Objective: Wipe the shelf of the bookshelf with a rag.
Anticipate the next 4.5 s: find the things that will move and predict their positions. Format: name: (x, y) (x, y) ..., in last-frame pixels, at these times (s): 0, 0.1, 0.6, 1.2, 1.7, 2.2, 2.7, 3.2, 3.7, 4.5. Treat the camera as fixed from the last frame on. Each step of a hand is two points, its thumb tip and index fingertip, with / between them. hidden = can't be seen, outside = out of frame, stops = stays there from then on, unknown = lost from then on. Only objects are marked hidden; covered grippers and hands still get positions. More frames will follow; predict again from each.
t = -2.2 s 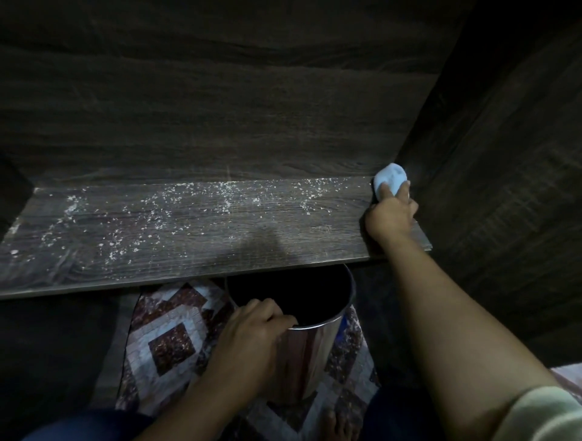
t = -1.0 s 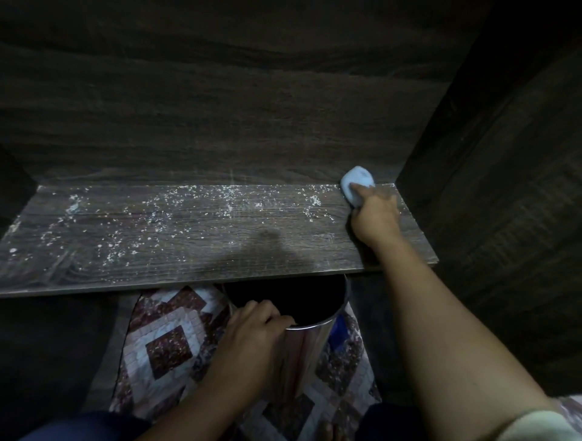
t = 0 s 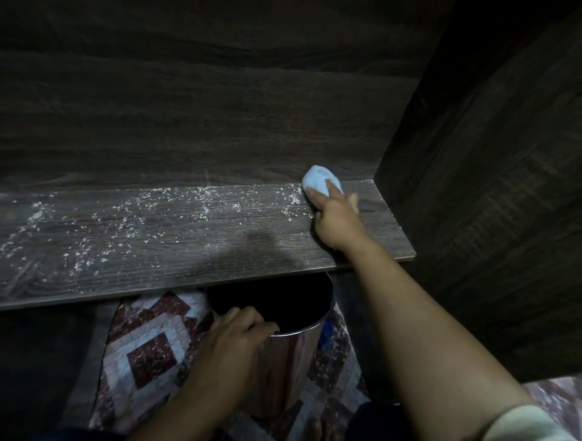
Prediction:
light blue rag: (321, 184) (316, 184) (373, 179) (382, 167) (356, 176) (347, 178) (321, 184) (377, 186) (360, 171) (300, 171)
wood-patterned trash bin with metal rim: (276, 336) (277, 336) (270, 336) (282, 333) (286, 335) (288, 333) (282, 334) stops
left hand: (259, 361)/(279, 335) (259, 359)/(280, 335) (253, 351)/(273, 336) (263, 348)/(284, 332) (269, 350)/(289, 336) (271, 348)/(291, 334) (268, 349)/(285, 335) (265, 345)/(285, 331) (262, 344)/(285, 329) (266, 350)/(287, 330)
right hand: (323, 212)/(307, 185) (326, 206)/(312, 183) (357, 210)/(355, 179) (379, 197)/(368, 169) (341, 206)/(327, 185) (359, 195)/(355, 169) (325, 211)/(315, 188) (366, 221)/(369, 189) (364, 200)/(360, 174) (316, 198)/(304, 175)

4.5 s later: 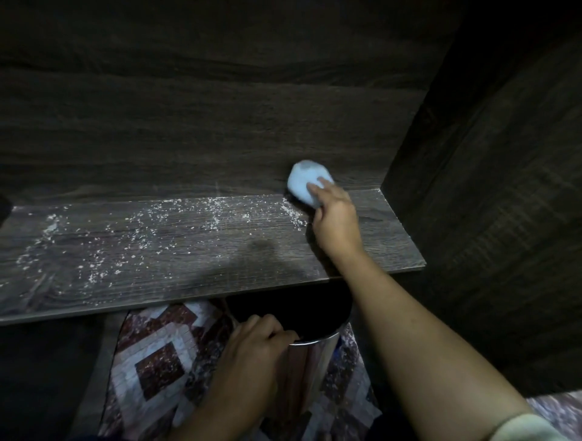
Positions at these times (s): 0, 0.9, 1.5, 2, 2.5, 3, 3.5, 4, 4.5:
light blue rag: (309, 182) (309, 184) (292, 222) (306, 224) (293, 222) (299, 229) (271, 237) (252, 262) (242, 283)
wood-patterned trash bin with metal rim: (294, 345) (276, 349) (268, 355) (262, 365) (255, 372) (252, 380) (256, 383) (251, 395) (247, 393)
left hand: (278, 361)/(299, 341) (264, 367)/(283, 351) (261, 378)/(280, 355) (249, 371)/(273, 356) (248, 377)/(269, 359) (240, 370)/(264, 347) (236, 407)/(254, 389) (228, 417)/(248, 396) (219, 419)/(244, 395)
right hand: (325, 208)/(313, 185) (331, 211)/(316, 186) (311, 245)/(294, 221) (318, 256)/(305, 228) (314, 240)/(300, 216) (303, 261)/(294, 225) (289, 265)/(266, 237) (278, 279)/(244, 263) (272, 288)/(233, 279)

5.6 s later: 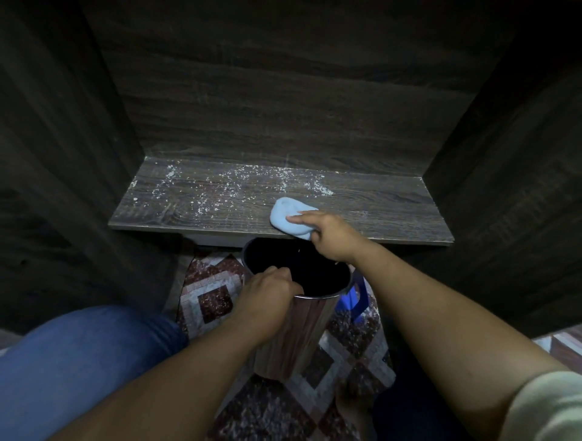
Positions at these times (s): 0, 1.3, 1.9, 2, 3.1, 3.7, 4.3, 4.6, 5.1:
light blue rag: (293, 216) (297, 206) (310, 208) (302, 208) (423, 206) (343, 202) (372, 192) (349, 190) (326, 200)
wood-patterned trash bin with metal rim: (296, 304) (293, 302) (288, 301) (289, 301) (304, 298) (313, 293) (310, 291) (303, 292) (303, 293)
left hand: (287, 294)/(305, 287) (293, 291)/(307, 280) (288, 292)/(300, 284) (286, 293)/(301, 283) (303, 290)/(319, 282) (308, 286)/(326, 280) (308, 286)/(325, 276) (302, 291)/(315, 283) (294, 297)/(313, 286)
right hand: (319, 233)/(291, 218) (316, 233)/(306, 216) (320, 237)/(305, 205) (315, 234)/(299, 205) (411, 219)/(420, 203) (343, 221)/(342, 198) (363, 204)/(374, 184) (347, 211)/(346, 185) (338, 220)/(322, 194)

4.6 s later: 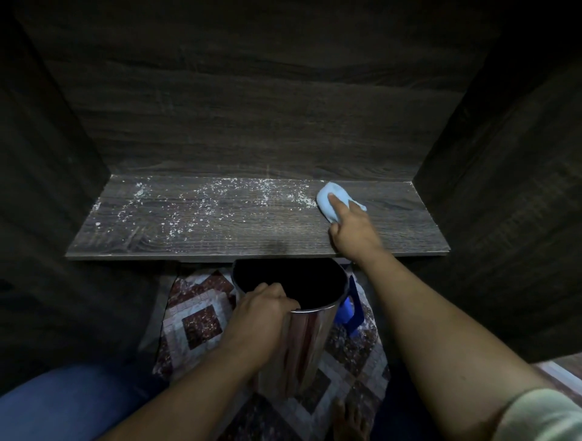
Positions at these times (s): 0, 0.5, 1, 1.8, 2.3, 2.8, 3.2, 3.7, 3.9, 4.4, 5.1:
light blue rag: (336, 201) (312, 213) (340, 194) (289, 230) (293, 231) (282, 220) (282, 249) (286, 247) (287, 216) (308, 198) (301, 188)
wood-patterned trash bin with metal rim: (289, 320) (290, 321) (285, 322) (284, 323) (284, 324) (278, 325) (278, 327) (282, 326) (281, 326) (285, 321) (288, 317)
left hand: (288, 319)/(303, 309) (280, 326)/(300, 311) (277, 326)/(297, 316) (280, 331)/(292, 322) (283, 325)/(295, 315) (276, 331)/(287, 322) (280, 326)/(290, 318) (286, 323)/(297, 311) (287, 318)/(297, 309) (290, 310)/(303, 300) (298, 310)/(304, 301)
right hand: (335, 223)/(332, 195) (326, 235)/(307, 207) (344, 217)/(341, 186) (310, 255)/(287, 225) (319, 242)/(291, 222) (293, 246)/(279, 215) (304, 255)/(274, 239) (304, 261)/(295, 243) (306, 238)/(301, 217) (327, 221)/(315, 186) (319, 208)/(303, 182)

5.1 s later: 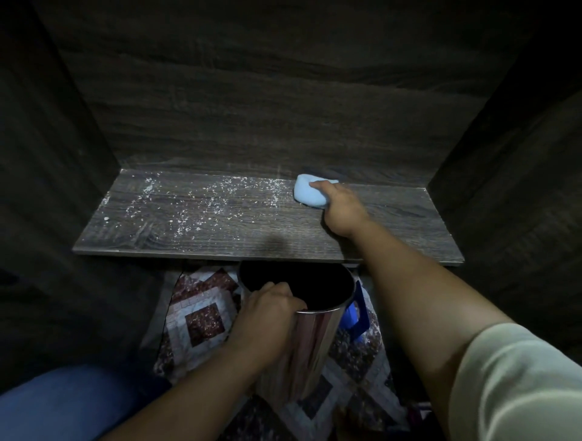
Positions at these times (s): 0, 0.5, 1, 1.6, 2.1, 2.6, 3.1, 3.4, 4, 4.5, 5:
light blue rag: (312, 190) (313, 231) (348, 211) (304, 245) (307, 222) (304, 257) (324, 230) (313, 254) (326, 225) (354, 169) (340, 172)
wood-patterned trash bin with metal rim: (295, 323) (288, 327) (299, 334) (292, 336) (292, 337) (291, 335) (291, 334) (290, 334) (289, 325) (298, 318) (299, 314)
left hand: (305, 316)/(311, 306) (293, 317)/(308, 303) (307, 329)/(315, 313) (295, 326)/(310, 313) (291, 322)/(311, 310) (292, 321)/(309, 312) (292, 321)/(307, 311) (291, 323)/(306, 311) (292, 314)/(304, 307) (295, 318)/(307, 312) (303, 318)/(308, 310)
right hand: (329, 211)/(314, 184) (334, 249)/(313, 222) (363, 228)/(353, 202) (321, 259)/(298, 237) (328, 247)/(320, 225) (326, 261)/(315, 250) (331, 257)/(314, 224) (335, 257)/(308, 245) (347, 237)/(325, 217) (367, 182)/(364, 175) (342, 191)/(342, 173)

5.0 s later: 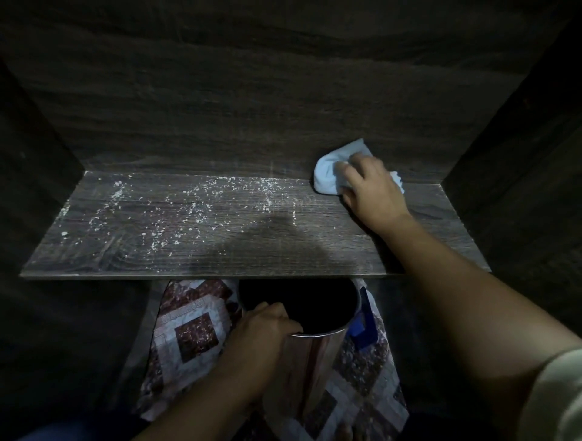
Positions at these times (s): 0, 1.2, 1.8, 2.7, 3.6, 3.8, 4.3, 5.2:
light blue rag: (343, 169) (324, 153) (302, 184) (317, 176) (310, 234) (317, 219) (333, 214) (305, 234)
wood-patterned trash bin with metal rim: (299, 342) (292, 341) (289, 340) (287, 341) (285, 353) (281, 353) (285, 355) (277, 367)
left hand: (304, 346)/(309, 337) (305, 338)/(308, 327) (290, 342)/(301, 336) (299, 341)/(304, 330) (292, 349)/(299, 343) (289, 351)/(297, 343) (287, 358)/(297, 351) (278, 371)/(284, 367)
right hand: (346, 191)/(345, 170) (331, 168)/(323, 150) (314, 192)/(300, 171) (333, 188)/(316, 164) (326, 252)/(307, 225) (333, 238)/(318, 207) (334, 235)/(337, 208) (314, 255)/(305, 222)

